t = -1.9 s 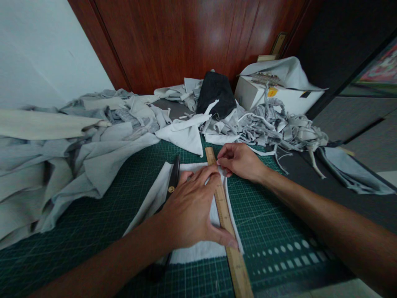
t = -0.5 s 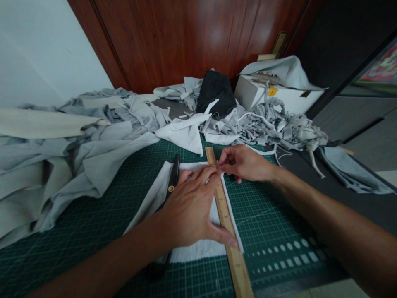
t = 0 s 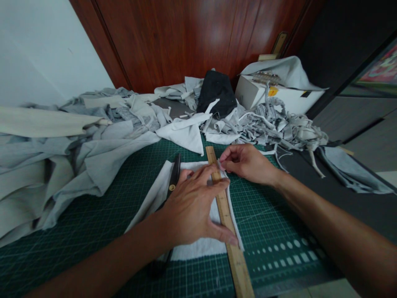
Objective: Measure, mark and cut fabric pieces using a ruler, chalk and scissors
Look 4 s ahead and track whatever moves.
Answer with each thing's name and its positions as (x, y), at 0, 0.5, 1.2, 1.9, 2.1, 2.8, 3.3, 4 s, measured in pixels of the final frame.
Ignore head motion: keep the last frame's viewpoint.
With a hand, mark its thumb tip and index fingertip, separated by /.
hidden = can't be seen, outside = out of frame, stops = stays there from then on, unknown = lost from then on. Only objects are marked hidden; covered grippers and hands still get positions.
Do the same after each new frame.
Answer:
pink tailor's chalk: (221, 164) (220, 162) (221, 169) (221, 174) (220, 164) (225, 173) (228, 169) (222, 173)
left hand: (242, 243)/(229, 184) (244, 246)/(232, 185) (243, 252)/(232, 185) (242, 251)/(234, 190) (242, 251)/(234, 190) (241, 252)/(234, 191) (241, 252)/(232, 195) (243, 249)/(237, 198)
right hand: (221, 167)/(221, 164) (222, 163)/(221, 162) (224, 171)/(223, 170) (225, 175)/(223, 175) (222, 164)/(222, 164) (225, 178)/(226, 175) (225, 173)/(228, 169) (224, 177)/(222, 174)

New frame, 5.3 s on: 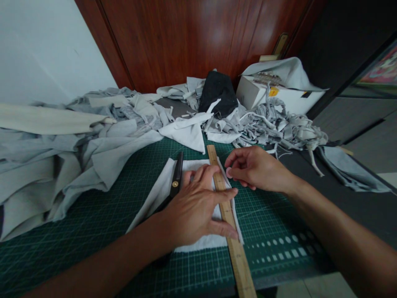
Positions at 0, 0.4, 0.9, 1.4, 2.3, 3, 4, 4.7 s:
pink tailor's chalk: (229, 172) (233, 171) (233, 174) (229, 186) (226, 181) (232, 178) (231, 187) (231, 190)
left hand: (242, 244)/(238, 193) (246, 246)/(229, 183) (242, 243)/(239, 200) (240, 239)/(240, 203) (241, 239)/(243, 202) (242, 241)/(240, 201) (241, 241)/(231, 220) (238, 235)/(232, 220)
right hand: (226, 176)/(227, 171) (228, 175)/(231, 170) (229, 178)/(231, 174) (230, 192)/(230, 189) (226, 184)/(227, 182) (230, 182)/(232, 178) (228, 194)/(232, 189) (231, 196)/(232, 192)

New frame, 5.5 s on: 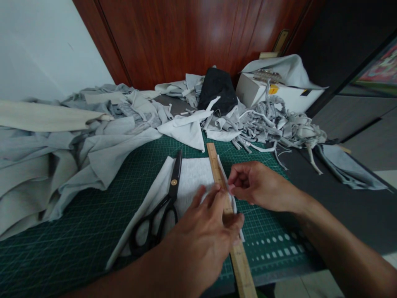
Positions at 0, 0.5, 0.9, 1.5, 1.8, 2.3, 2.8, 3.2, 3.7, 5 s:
pink tailor's chalk: (231, 188) (229, 189) (228, 181) (234, 182) (234, 190) (234, 198) (237, 197) (236, 196) (234, 199) (234, 203)
left hand: (240, 237)/(242, 219) (238, 236)/(242, 220) (235, 234)/(241, 220) (232, 234)/(234, 227) (230, 235)/(242, 221) (232, 234)/(244, 219) (229, 234)/(247, 220) (234, 238)/(239, 222) (236, 246)/(237, 232) (235, 251)/(241, 230)
right hand: (229, 191)/(231, 191) (229, 192)/(229, 192) (228, 182)/(228, 184) (229, 184)/(229, 179) (230, 192)/(231, 190) (231, 201)/(236, 197) (231, 197)/(240, 194) (232, 195)/(238, 197) (234, 199)/(237, 203) (235, 203)/(238, 208)

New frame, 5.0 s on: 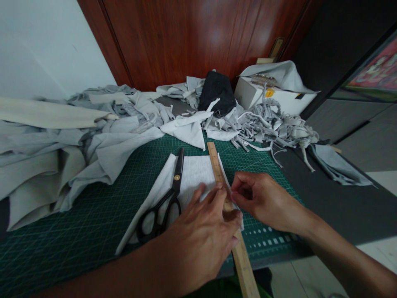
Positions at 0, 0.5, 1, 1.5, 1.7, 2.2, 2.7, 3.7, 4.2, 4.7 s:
pink tailor's chalk: (233, 196) (231, 190) (235, 207) (236, 207) (234, 203) (237, 213) (238, 215) (247, 215) (241, 215) (241, 214)
left hand: (235, 238)/(239, 221) (237, 243)/(245, 225) (238, 246)/(249, 230) (237, 246)/(249, 232) (238, 247)/(251, 231) (231, 250)/(250, 233) (230, 252)/(252, 234) (234, 252)/(239, 227) (235, 253)/(237, 222) (238, 254)/(238, 221)
right hand: (234, 196)/(236, 200) (231, 188)/(234, 193) (239, 210)/(240, 214) (238, 207)/(239, 212) (236, 202)/(237, 207) (237, 210)/(239, 215) (241, 211)/(241, 219) (244, 216)/(245, 220) (242, 221)/(240, 220) (241, 220)/(240, 218)

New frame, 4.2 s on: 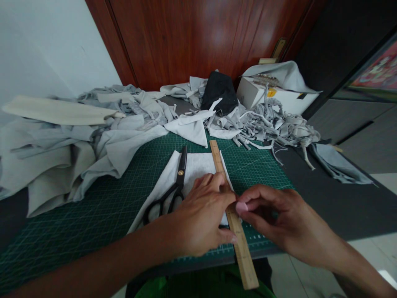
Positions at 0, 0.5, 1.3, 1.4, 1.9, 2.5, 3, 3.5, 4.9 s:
wooden ruler: (230, 200) (230, 201) (230, 200) (230, 200) (230, 200) (230, 202) (230, 203) (230, 206) (256, 157)
pink tailor's chalk: (241, 207) (241, 206) (243, 206) (242, 206) (240, 209) (247, 220) (244, 170) hidden hidden
light gray fabric panel: (194, 195) (194, 195) (194, 195) (194, 195) (194, 195) (194, 195) (194, 195) (194, 195) (180, 192)
left hand: (235, 242)/(237, 214) (238, 243)/(238, 214) (237, 244)/(242, 209) (236, 243)/(240, 209) (237, 245)/(237, 210) (237, 245)/(237, 208) (239, 246)/(238, 202) (234, 228)/(237, 210) (177, 203)/(188, 175)
right hand: (242, 212)/(240, 211) (242, 212)/(240, 210) (238, 209)/(242, 208) (239, 211)/(242, 210) (242, 213)/(241, 213) (249, 224)/(247, 228) (238, 171)/(243, 171) (215, 170)/(224, 175) (237, 150)/(238, 151)

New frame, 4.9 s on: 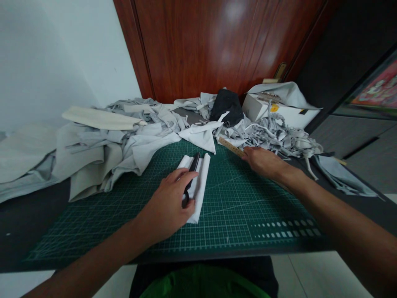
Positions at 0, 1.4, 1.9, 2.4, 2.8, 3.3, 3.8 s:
wooden ruler: (261, 163) (251, 171) (238, 184) (237, 192) (245, 190) (269, 171) (273, 169)
light gray fabric panel: (192, 190) (200, 179) (192, 189) (191, 201) (194, 200) (200, 199) (206, 195)
black tailor's scissors: (189, 179) (202, 167) (197, 178) (200, 188) (202, 187) (205, 186) (209, 183)
left hand: (190, 198)/(200, 175) (192, 191)/(210, 191) (165, 206)/(175, 207) (190, 197)/(197, 192) (196, 194)/(203, 188) (227, 202)/(225, 186) (243, 226)/(239, 184)
right hand: (243, 157)/(244, 158) (216, 164)/(232, 169) (216, 186)/(225, 190) (214, 197)/(210, 196) (215, 195)/(222, 199) (246, 167)/(254, 171) (224, 168)/(224, 159)

